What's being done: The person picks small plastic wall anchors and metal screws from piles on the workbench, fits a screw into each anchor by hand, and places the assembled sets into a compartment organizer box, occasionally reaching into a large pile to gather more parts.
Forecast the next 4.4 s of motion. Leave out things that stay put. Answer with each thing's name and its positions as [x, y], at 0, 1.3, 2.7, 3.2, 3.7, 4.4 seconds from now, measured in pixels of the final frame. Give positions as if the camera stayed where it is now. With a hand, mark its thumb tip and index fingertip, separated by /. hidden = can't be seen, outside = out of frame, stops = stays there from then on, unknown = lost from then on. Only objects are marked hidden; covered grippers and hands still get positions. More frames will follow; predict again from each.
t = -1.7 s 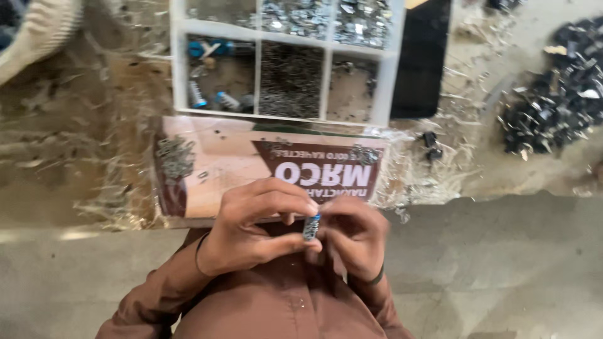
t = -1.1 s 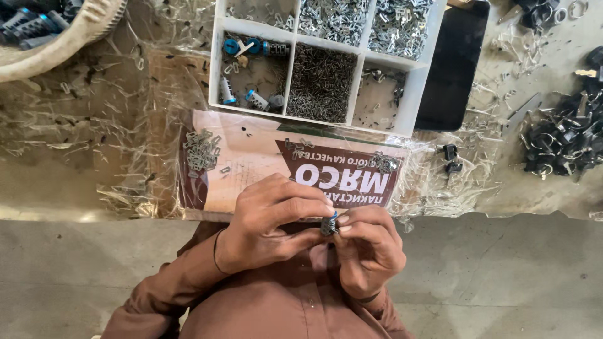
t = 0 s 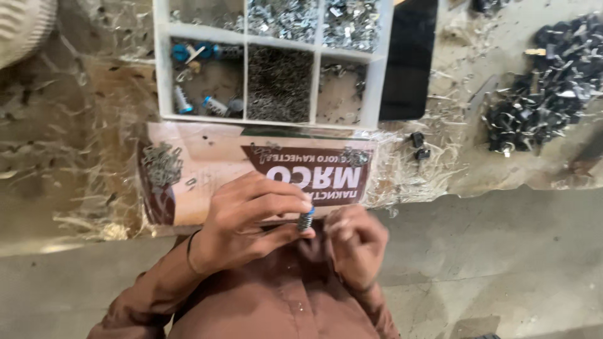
grey lock cylinder with blue cap: [306, 218] hidden [315, 185] [306, 204] [295, 197] hidden
black-headed keys on a ring: [419, 148] [419, 148] [343, 184] [326, 206] [313, 199] hidden
left hand: [303, 232]/[303, 207] [301, 225]/[315, 206] [301, 191]/[309, 179] [297, 205]/[303, 196] [290, 207]/[293, 192] [248, 184]/[233, 160]
right hand: [341, 226]/[339, 224] [314, 216]/[321, 195] [335, 188]/[342, 182] [327, 199]/[329, 195] [312, 197]/[315, 186] [458, 137]/[453, 107]

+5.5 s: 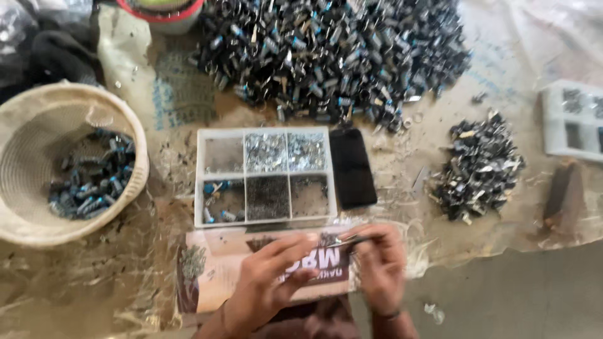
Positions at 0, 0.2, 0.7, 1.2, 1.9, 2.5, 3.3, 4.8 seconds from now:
grey lock cylinder with blue cap: [230, 185] [230, 185] [230, 185] [230, 185] [229, 196] [285, 239] [254, 192] [255, 203]
black-headed keys on a ring: [349, 245] [324, 274] [311, 274] [393, 238] [393, 220] stops
left hand: [306, 273]/[308, 247] [306, 272]/[315, 255] [294, 279]/[296, 266] [223, 230]/[223, 217] [220, 209]/[226, 193] [279, 247]/[275, 225] [259, 205]/[250, 179] [262, 210]/[251, 187]
right hand: [372, 244]/[368, 235] [331, 270]/[335, 259] [314, 279]/[314, 264] [394, 236]/[392, 223] [388, 242]/[392, 233] [292, 245]/[296, 235] [274, 186]/[276, 183] [273, 200]/[274, 196]

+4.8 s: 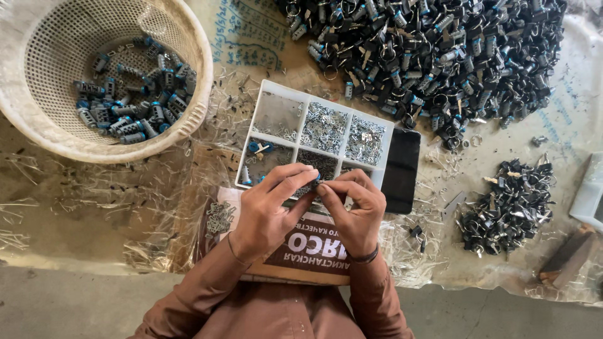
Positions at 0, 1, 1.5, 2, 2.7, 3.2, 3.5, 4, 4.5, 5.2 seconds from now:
grey lock cylinder with blue cap: [307, 186] [312, 188] [313, 182] [313, 182] [316, 184] [318, 186] [317, 188] [321, 191] [315, 189] [315, 187]
left hand: [311, 195]/[313, 171] [310, 199]/[317, 175] [311, 194]/[311, 167] [313, 197]/[311, 168] [312, 196]/[315, 173] [312, 195]/[318, 174] [310, 197]/[317, 176] [314, 204]/[320, 183] [315, 200]/[314, 176] [312, 201]/[318, 176]
right hand: [322, 186]/[324, 182] [322, 191]/[325, 185] [321, 165]/[324, 161] [327, 184]/[339, 169] [329, 187]/[345, 174] [329, 188]/[345, 173] [327, 191]/[340, 173] [328, 192]/[336, 176] [328, 192]/[339, 183] [323, 192]/[335, 179]

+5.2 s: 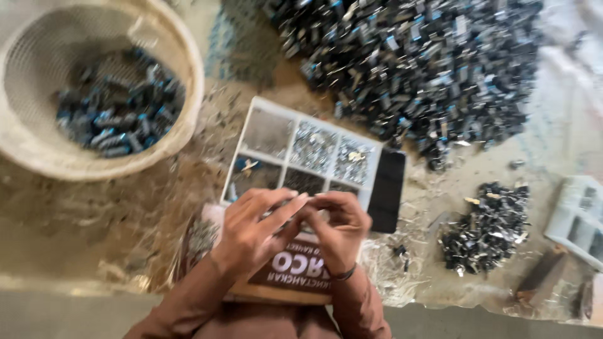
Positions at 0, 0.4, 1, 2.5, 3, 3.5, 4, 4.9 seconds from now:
grey lock cylinder with blue cap: [300, 208] [300, 206] [298, 206] [293, 210] [298, 213] [295, 214] [296, 217] [237, 263]
left hand: [297, 221]/[303, 197] [299, 216]/[297, 195] [300, 217]/[295, 197] [294, 218]/[298, 195] [295, 218]/[303, 200] [298, 223]/[295, 200] [300, 226]/[291, 204] [250, 277]/[234, 249]
right hand: [308, 210]/[320, 198] [302, 195]/[302, 185] [299, 189]/[300, 183] [305, 213]/[309, 205] [306, 212]/[309, 204] [311, 215]/[309, 209] [321, 216]/[321, 210] [286, 293]/[298, 274]

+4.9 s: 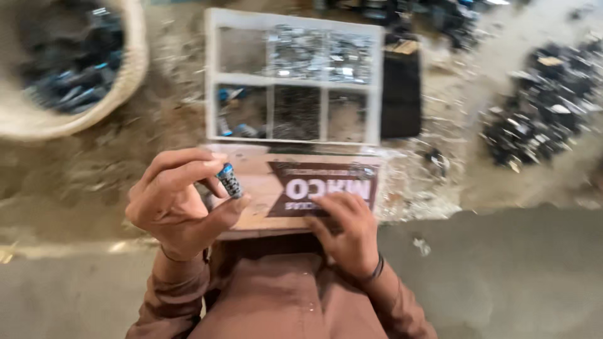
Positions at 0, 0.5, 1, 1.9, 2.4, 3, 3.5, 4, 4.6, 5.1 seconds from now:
grey lock cylinder with blue cap: [230, 181] [257, 217] [299, 218] [263, 204] [292, 223] [299, 215] [294, 209] [287, 203] [306, 212] [309, 218]
left hand: [250, 194]/[222, 166] [265, 227]/[250, 203] [296, 235]/[295, 204] [265, 219]/[254, 191] [289, 236]/[285, 207] [295, 231]/[293, 200] [290, 219]/[291, 195] [287, 215]/[281, 188] [304, 223]/[302, 198] [306, 227]/[304, 202]
right hand: [310, 217]/[318, 196] [296, 233]/[298, 213] [320, 217]/[323, 211] [276, 231]/[288, 189] [308, 232]/[309, 222] [310, 215]/[312, 211] [307, 209]/[311, 201] [317, 214]/[353, 181] [329, 253]/[333, 247] [321, 219]/[327, 218]

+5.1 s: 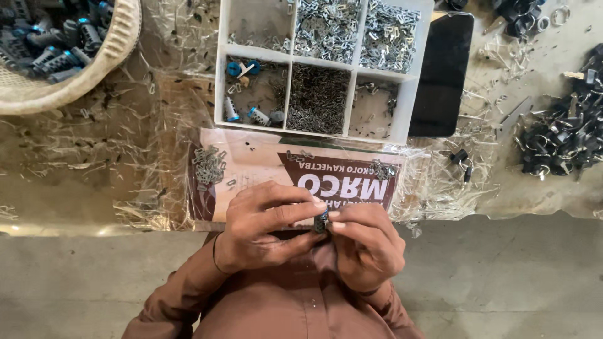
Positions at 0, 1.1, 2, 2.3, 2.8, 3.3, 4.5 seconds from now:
grey lock cylinder with blue cap: [321, 220] [162, 187] [287, 220] [290, 220] [255, 212] [196, 198] [297, 225]
left hand: [317, 229]/[319, 205] [183, 199]/[144, 175] [282, 234]/[279, 206] [286, 233]/[282, 204] [254, 224]/[237, 200] [204, 211]/[175, 187] [296, 235]/[291, 209]
right hand: [333, 219]/[340, 222] [257, 221]/[259, 185] [305, 222]/[315, 219] [302, 216]/[308, 217] [277, 212]/[282, 193] [250, 223]/[246, 193] [321, 227]/[328, 224]

